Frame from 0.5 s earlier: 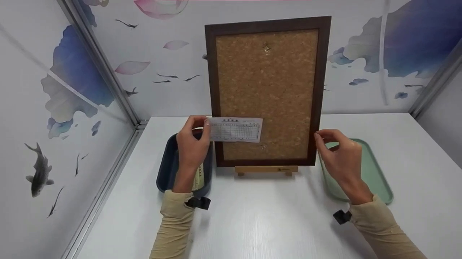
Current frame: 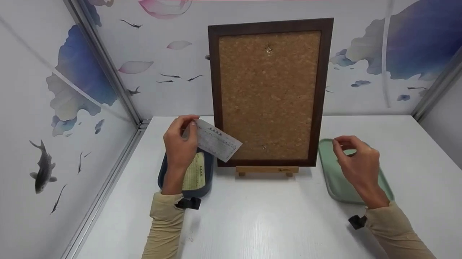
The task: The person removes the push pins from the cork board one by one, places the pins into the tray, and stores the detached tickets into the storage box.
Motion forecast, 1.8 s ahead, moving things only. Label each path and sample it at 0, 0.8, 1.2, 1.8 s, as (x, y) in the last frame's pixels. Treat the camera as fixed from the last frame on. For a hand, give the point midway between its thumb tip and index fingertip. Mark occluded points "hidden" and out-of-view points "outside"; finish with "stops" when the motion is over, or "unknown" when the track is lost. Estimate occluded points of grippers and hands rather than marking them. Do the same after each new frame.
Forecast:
white printed paper ticket: (217, 141) (193, 160) (189, 170) (190, 172)
small push pin: (334, 140) (340, 147) (344, 155) (343, 159)
left hand: (201, 122) (191, 132) (201, 144) (203, 149)
right hand: (337, 142) (343, 148) (347, 155) (346, 157)

